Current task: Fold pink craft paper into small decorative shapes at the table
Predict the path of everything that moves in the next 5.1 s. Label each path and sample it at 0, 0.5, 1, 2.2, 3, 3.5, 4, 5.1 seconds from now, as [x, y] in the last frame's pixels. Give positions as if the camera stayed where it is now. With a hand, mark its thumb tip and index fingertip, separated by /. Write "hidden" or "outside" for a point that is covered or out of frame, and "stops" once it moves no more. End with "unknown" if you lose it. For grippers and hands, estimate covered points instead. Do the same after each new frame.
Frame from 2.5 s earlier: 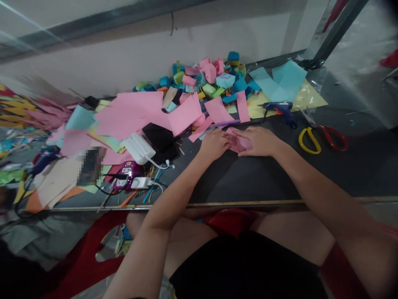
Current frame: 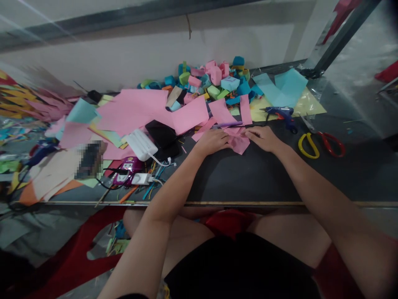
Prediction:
left hand: [234, 145]/[231, 141] [231, 147]/[235, 144] [232, 143]/[233, 146] [228, 144]/[230, 145] [231, 147]/[234, 146] [232, 145]/[234, 146] [251, 159]/[238, 149] [234, 142]/[236, 140]
right hand: [244, 133]/[239, 136] [244, 136]/[239, 135] [243, 155]/[237, 140] [237, 140]/[236, 140] [240, 140]/[239, 141] [241, 139]/[241, 141] [241, 137]/[239, 136] [249, 138]/[238, 135]

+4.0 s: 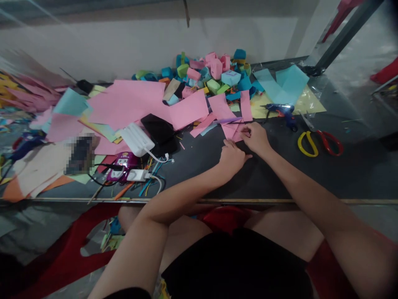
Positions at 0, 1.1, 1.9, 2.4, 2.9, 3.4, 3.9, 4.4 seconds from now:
pink folded craft paper: [233, 132] [239, 135] [237, 140] [235, 144] [233, 148] [236, 141] stops
left hand: [250, 156]/[237, 146] [233, 139]/[235, 137] [230, 150]/[231, 149] [233, 144]/[234, 143] [230, 139]/[234, 135] [231, 132]/[230, 133] [233, 130]/[229, 120] [234, 128]/[231, 131]
right hand: [240, 134]/[238, 133] [249, 136]/[237, 132] [242, 137]/[235, 138] [238, 141]/[236, 137] [239, 140]/[239, 132] [238, 135]/[235, 134] [238, 134]/[238, 135] [243, 126]/[241, 135]

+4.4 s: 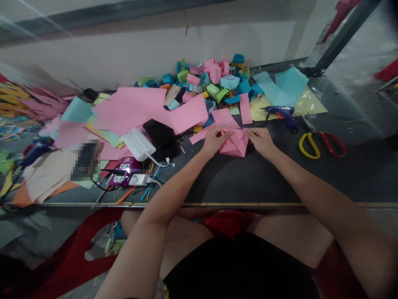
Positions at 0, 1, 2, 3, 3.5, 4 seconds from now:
pink folded craft paper: [234, 143] [234, 142] [235, 151] [236, 153] [239, 153] [240, 148]
left hand: [234, 131]/[231, 133] [232, 128]/[229, 134] [236, 138]/[235, 137] [238, 140]/[237, 140] [240, 141]/[237, 143] [237, 140]/[236, 140]
right hand: [242, 129]/[241, 138] [239, 134]/[242, 137] [235, 140]/[239, 143] unknown

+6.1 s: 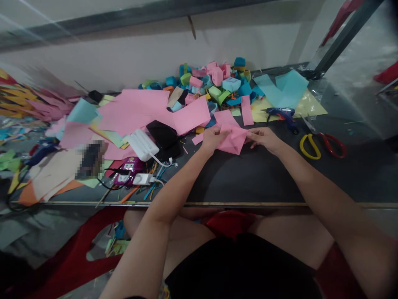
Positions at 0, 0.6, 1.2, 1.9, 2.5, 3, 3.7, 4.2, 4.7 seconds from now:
pink folded craft paper: [233, 140] [236, 142] [235, 141] [240, 129] [240, 135] [240, 133] [242, 134] [247, 129] [250, 126]
right hand: [244, 135]/[243, 139] [238, 138]/[238, 137] [237, 138]/[238, 139] [243, 129]/[245, 132] [239, 138]/[242, 140] [238, 136]/[241, 138] [238, 137]/[244, 142] [242, 131]/[244, 132] [245, 128]/[249, 132]

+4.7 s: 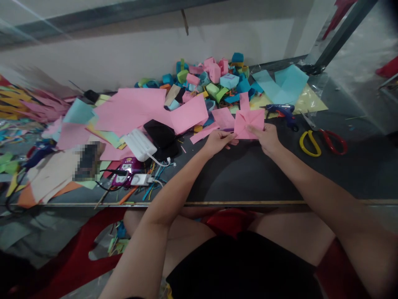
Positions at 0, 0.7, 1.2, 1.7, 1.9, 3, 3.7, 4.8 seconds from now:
pink folded craft paper: [249, 124] [241, 134] [240, 136] [240, 135] [239, 134] [238, 134] [238, 132] [236, 139]
left hand: [238, 134]/[238, 139] [235, 126]/[231, 135] [235, 130]/[231, 135] [238, 134]/[233, 137] [237, 133]/[232, 136] [235, 134]/[232, 134] [234, 133]/[233, 134] [238, 132]/[230, 144]
right hand: [243, 125]/[248, 129] [237, 137]/[244, 138] [237, 139]/[240, 136] unknown

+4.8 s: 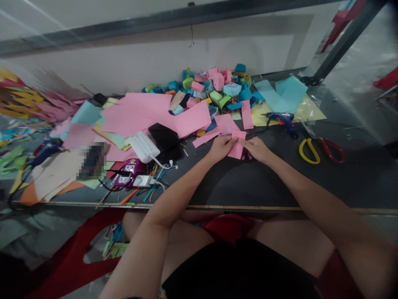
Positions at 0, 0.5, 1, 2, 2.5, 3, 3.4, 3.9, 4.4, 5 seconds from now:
pink folded craft paper: [237, 145] [239, 148] [239, 153] [238, 160] [236, 145] [238, 139] [239, 142] stops
left hand: [239, 137]/[231, 149] [243, 142]/[233, 151] [245, 149]/[237, 155] [241, 144]/[239, 148] [237, 134]/[234, 139] [239, 139]/[237, 137] [237, 140]/[238, 138] [236, 140]/[235, 133] unknown
right hand: [235, 140]/[243, 154] [239, 139]/[248, 153] [244, 139]/[252, 152] [240, 146]/[249, 153] [237, 141]/[245, 153] [238, 140]/[239, 140] [240, 137]/[238, 137] [239, 140]/[238, 137] [238, 143]/[238, 142] [239, 145]/[239, 144]

